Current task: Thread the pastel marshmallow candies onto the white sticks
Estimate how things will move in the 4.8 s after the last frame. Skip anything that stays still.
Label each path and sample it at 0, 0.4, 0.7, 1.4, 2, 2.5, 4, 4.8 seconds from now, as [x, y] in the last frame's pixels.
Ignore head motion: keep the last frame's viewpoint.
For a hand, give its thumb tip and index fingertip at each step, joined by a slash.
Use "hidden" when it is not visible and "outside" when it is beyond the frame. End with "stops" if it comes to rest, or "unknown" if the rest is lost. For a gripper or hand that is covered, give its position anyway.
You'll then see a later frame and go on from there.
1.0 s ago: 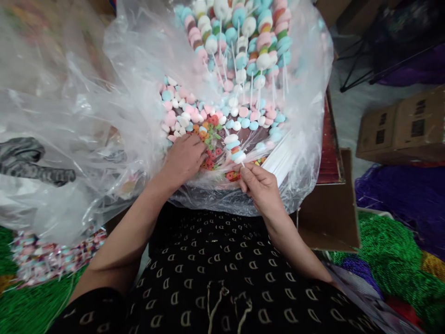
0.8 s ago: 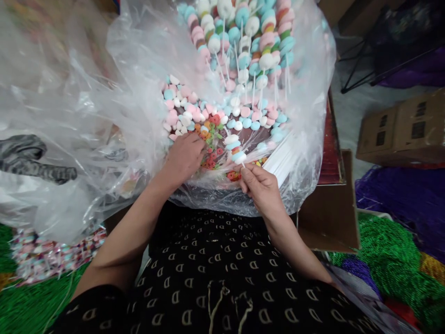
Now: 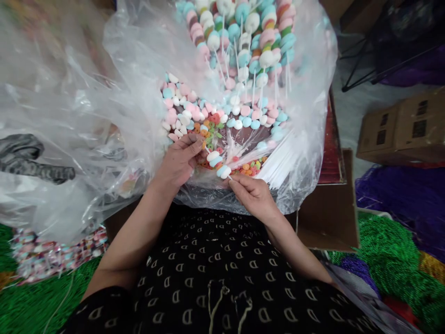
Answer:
white stick with marshmallows and gummies: [220, 166] [223, 161] [236, 158] [226, 162] [225, 163] [226, 162] [219, 163] [231, 151]
orange gummy ring: [204, 146] [215, 147] [231, 143] [218, 148] [219, 148] [220, 148] hidden [227, 138]
red-orange gummy ring: hidden hidden hidden [208, 137] [212, 138] [218, 144] hidden [226, 134]
left hand: [207, 142]/[201, 143] [220, 144]/[216, 149] [210, 137]/[213, 141] [209, 137]/[201, 139] [213, 137]/[204, 140] [221, 147]/[214, 146] [206, 136]/[215, 143] [183, 124]/[191, 117]
right hand: [228, 182]/[222, 188] [229, 175]/[222, 181] [240, 172]/[232, 175] [233, 175]/[226, 182] [230, 177]/[224, 184] [228, 175]/[223, 184] [220, 176]/[219, 186] [232, 166]/[228, 175]

